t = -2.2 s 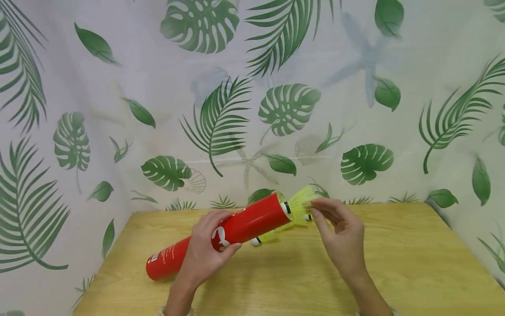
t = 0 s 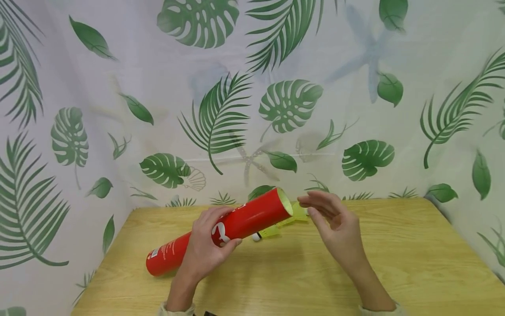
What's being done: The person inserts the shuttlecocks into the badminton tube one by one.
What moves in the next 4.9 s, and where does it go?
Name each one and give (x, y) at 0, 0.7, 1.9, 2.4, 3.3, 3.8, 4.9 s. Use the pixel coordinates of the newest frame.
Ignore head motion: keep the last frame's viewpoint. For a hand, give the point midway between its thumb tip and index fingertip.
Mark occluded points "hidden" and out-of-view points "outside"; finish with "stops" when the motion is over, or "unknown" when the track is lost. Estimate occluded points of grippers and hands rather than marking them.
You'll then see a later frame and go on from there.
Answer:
yellow shuttlecock: (321, 210) (321, 210) (328, 209) (343, 197) (336, 201) (326, 201) (311, 207)
right hand: (311, 200) (333, 196) (336, 201) (349, 193) (339, 197) (326, 201) (306, 210)

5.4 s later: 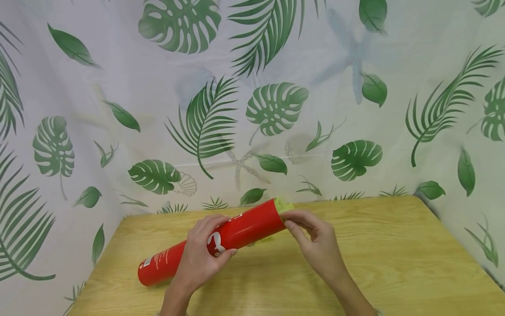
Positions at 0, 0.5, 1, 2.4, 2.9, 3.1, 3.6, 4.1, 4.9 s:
red badminton tube: (212, 242) (211, 241) (207, 241) (203, 240) (202, 240) (202, 239) (202, 240) (205, 242) (208, 243)
yellow shuttlecock: (289, 207) (289, 207) (289, 207) (293, 212) (307, 201) (311, 196) (316, 197) (310, 200) (293, 207)
left hand: (244, 227) (243, 227) (237, 225) (233, 223) (232, 223) (232, 223) (233, 223) (236, 224) (239, 226)
right hand: (289, 215) (287, 216) (305, 202) (302, 203) (321, 195) (327, 191) (334, 194) (330, 197) (311, 204)

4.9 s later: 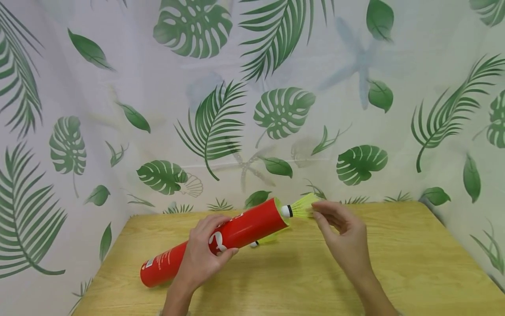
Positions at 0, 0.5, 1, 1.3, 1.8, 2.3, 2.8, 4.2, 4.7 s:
red badminton tube: (215, 242) (216, 243) (217, 244) (217, 244) (217, 244) (217, 244) (215, 244) (200, 242) (199, 241)
yellow shuttlecock: (301, 207) (291, 212) (289, 212) (288, 212) (285, 209) hidden hidden hidden hidden
left hand: (245, 227) (248, 228) (249, 229) (249, 229) (250, 230) (250, 231) (247, 230) (231, 223) (231, 223)
right hand: (317, 206) (304, 212) (300, 215) (299, 215) (293, 218) (293, 219) (290, 217) (287, 213) (294, 210)

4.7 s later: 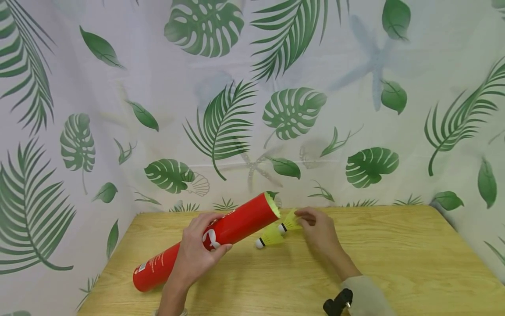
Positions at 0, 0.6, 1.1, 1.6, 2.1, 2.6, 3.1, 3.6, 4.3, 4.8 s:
red badminton tube: (206, 241) (208, 242) (211, 242) (215, 243) (221, 244) (223, 245) (224, 246) (224, 246) (223, 245) (219, 244)
yellow shuttlecock: (290, 222) (314, 212) (323, 206) (320, 206) (312, 208) (301, 212) (296, 213) (295, 213) (291, 211) hidden
left hand: (238, 224) (241, 224) (242, 225) (246, 227) (252, 229) (254, 230) (254, 231) (255, 231) (255, 231) (251, 229)
right hand: (301, 211) (326, 205) (338, 203) (338, 204) (330, 207) (318, 210) (308, 214) (304, 215) (299, 217) (295, 215)

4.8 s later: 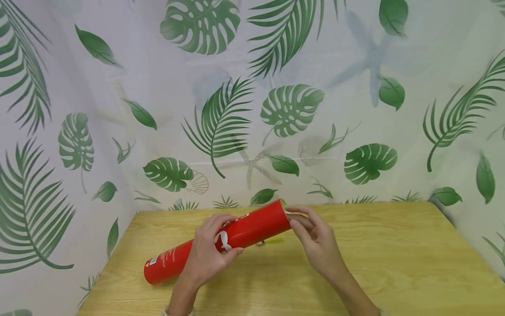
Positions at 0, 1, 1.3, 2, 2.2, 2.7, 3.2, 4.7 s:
red badminton tube: (218, 241) (188, 246) (188, 246) (198, 245) (205, 240) (212, 238) (221, 238) (227, 240)
yellow shuttlecock: (271, 240) (271, 240) (264, 235) (289, 227) (299, 217) (320, 202) (317, 198) (295, 212)
left hand: (250, 226) (226, 221) (226, 221) (235, 221) (239, 219) (243, 220) (251, 222) (256, 226)
right hand: (293, 212) (285, 217) (281, 224) (301, 214) (312, 207) (332, 193) (331, 190) (308, 212)

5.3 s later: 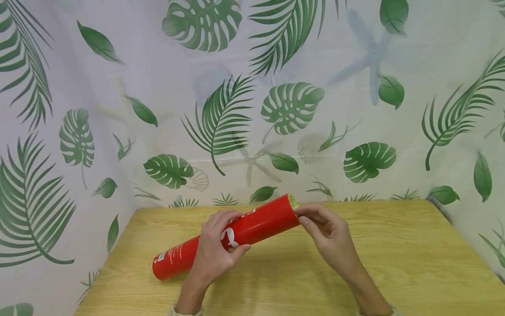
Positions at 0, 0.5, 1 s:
red badminton tube: (226, 237) (230, 237) (241, 246)
left hand: (256, 224) (260, 224) (273, 232)
right hand: (302, 211) (308, 216) (320, 212)

